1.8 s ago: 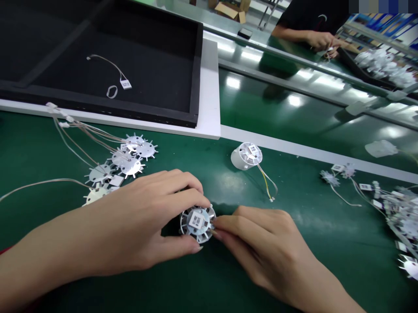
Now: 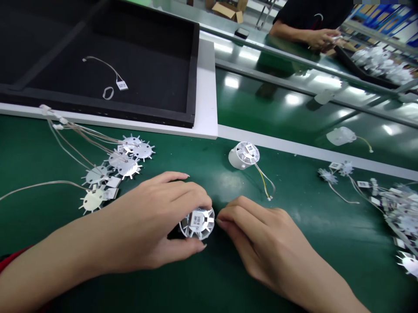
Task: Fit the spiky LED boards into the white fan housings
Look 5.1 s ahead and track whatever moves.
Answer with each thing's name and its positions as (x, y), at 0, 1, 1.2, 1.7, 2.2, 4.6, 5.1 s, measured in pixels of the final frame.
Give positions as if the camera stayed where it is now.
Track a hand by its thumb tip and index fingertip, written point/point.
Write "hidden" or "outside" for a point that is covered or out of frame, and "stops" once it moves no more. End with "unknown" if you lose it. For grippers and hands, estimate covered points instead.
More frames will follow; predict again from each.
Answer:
white fan housing with LED board fitted: (197, 222) (200, 214) (210, 214) (219, 222) (205, 213) (251, 50) (353, 31)
white fan housing with yellow wire: hidden hidden hidden hidden hidden (223, 127) (219, 115)
left hand: (199, 230)/(208, 216) (196, 217)/(217, 205) (185, 217)/(220, 221) (195, 248)/(253, 280) (200, 222)/(217, 207) unknown
right hand: (226, 218)/(220, 230) (221, 231)/(216, 209) (225, 237)/(232, 198) (224, 245)/(231, 201) (220, 216)/(213, 202) (249, 50)/(257, 44) (216, 103)/(213, 89)

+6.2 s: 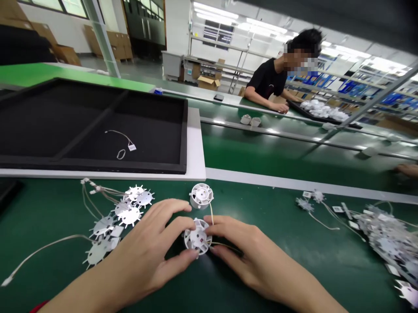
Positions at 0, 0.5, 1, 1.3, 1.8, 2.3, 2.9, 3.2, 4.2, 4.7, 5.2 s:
white fan housing with yellow wire: (201, 196) (206, 204) (216, 208) (215, 208) (211, 210) stops
white fan housing with yellow wire: (198, 237) (191, 259) (191, 259) (192, 257) stops
spiky LED board with QR tag: hidden hidden hidden hidden hidden (140, 194) (213, 265) (218, 270) (215, 272) (216, 259) (209, 242)
left hand: (187, 240)/(193, 233) (196, 274)/(202, 242) (202, 266)/(203, 244) (202, 278)/(200, 247) (130, 195)/(134, 194) (136, 190)/(141, 196) (202, 276)/(206, 254) (181, 282)/(202, 275) (230, 308)/(215, 278) (213, 270)/(202, 296) (203, 257)/(207, 271)
right hand: (214, 248)/(198, 239) (234, 207)/(236, 226) (238, 203)/(244, 220) (237, 202)/(234, 200) (229, 209)/(223, 210) (226, 214)/(219, 217) (205, 310)/(212, 231) (204, 303)/(209, 245) (212, 280)/(208, 246) (210, 292)/(239, 283) (219, 250)/(221, 234)

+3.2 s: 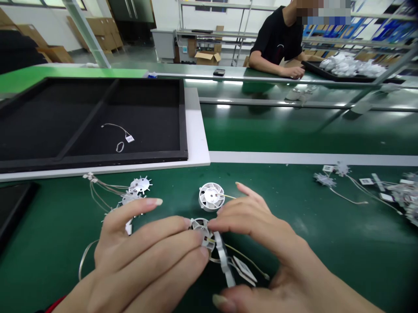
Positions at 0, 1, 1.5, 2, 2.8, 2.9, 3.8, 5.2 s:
spiky LED board with QR tag: (223, 256) (219, 258) (218, 246) (211, 229) (229, 246) (225, 249) (205, 241) (221, 203)
left hand: (184, 269)/(206, 261) (238, 292)/(222, 262) (214, 259)/(206, 283) (206, 243)/(211, 258) (201, 247)/(215, 218) (201, 246)/(215, 213) (208, 244)/(218, 223) (204, 219)/(210, 203)
right hand: (207, 292)/(209, 232) (214, 268)/(208, 234) (212, 282)/(246, 272) (222, 236)/(222, 221) (229, 265)/(213, 226) (229, 269)/(210, 231) (242, 234)/(211, 240) (229, 198)/(228, 214)

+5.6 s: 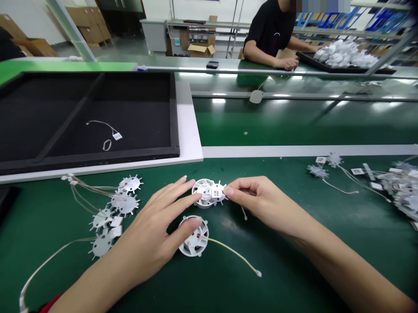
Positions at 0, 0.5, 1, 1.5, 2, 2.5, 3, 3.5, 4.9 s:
white fan housing with yellow wire: (204, 193) (206, 195) (209, 204) (210, 204) (210, 204) (210, 203) (212, 203) (212, 202) (206, 201)
spiky LED board with QR tag: (218, 192) (224, 181) (210, 201) (211, 203) (210, 203) (211, 202) (213, 201) (213, 200) (207, 201)
left hand: (197, 219)/(203, 194) (199, 222)/(205, 196) (198, 218)/(197, 201) (197, 221)/(208, 205) (196, 220)/(209, 205) (193, 219)/(206, 206) (193, 219)/(207, 206) (192, 218)/(207, 206) (188, 216)/(201, 210)
right hand: (219, 191)/(224, 204) (222, 183)/(234, 193) (217, 195)/(224, 212) (216, 198)/(227, 207) (215, 199)/(227, 208) (217, 202)/(227, 210) (227, 198)/(225, 211) (232, 199)/(225, 208) (217, 210)/(214, 203)

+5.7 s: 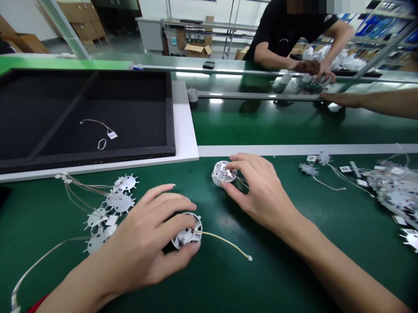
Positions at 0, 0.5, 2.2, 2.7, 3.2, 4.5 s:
white fan housing with yellow wire: (187, 232) (187, 228) (186, 221) stops
spiky LED board with QR tag: (126, 184) (126, 184) (200, 214) (205, 221) (202, 233) (190, 227)
left hand: (192, 230)/(193, 231) (198, 235)/(191, 231) (169, 253)/(196, 266) (166, 217)/(178, 210) (184, 246)/(200, 219) (195, 219)/(196, 210)
right hand: (226, 180)/(224, 175) (210, 226)/(211, 233) (207, 214)/(197, 203) (222, 214)/(212, 230) (223, 221)/(211, 238) (207, 228)/(201, 242)

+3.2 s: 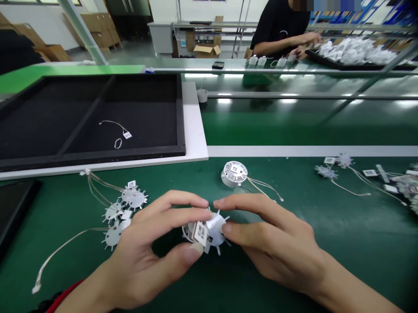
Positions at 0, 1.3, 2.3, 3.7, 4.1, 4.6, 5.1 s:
spiky LED board with QR tag: (214, 230) (201, 224) (184, 226) (186, 220) (192, 224) (191, 231) (191, 231)
left hand: (197, 242)/(212, 217) (207, 217)/(208, 208) (205, 222)/(198, 213) (200, 211)/(194, 210) (202, 223)/(193, 216) (205, 228)/(210, 223) (209, 233)/(207, 223)
right hand: (234, 220)/(222, 235) (218, 227)/(212, 239) (219, 223)/(211, 240) (232, 212)/(215, 217) (216, 229)/(195, 229) (218, 227)/(215, 249) (202, 233)/(205, 262)

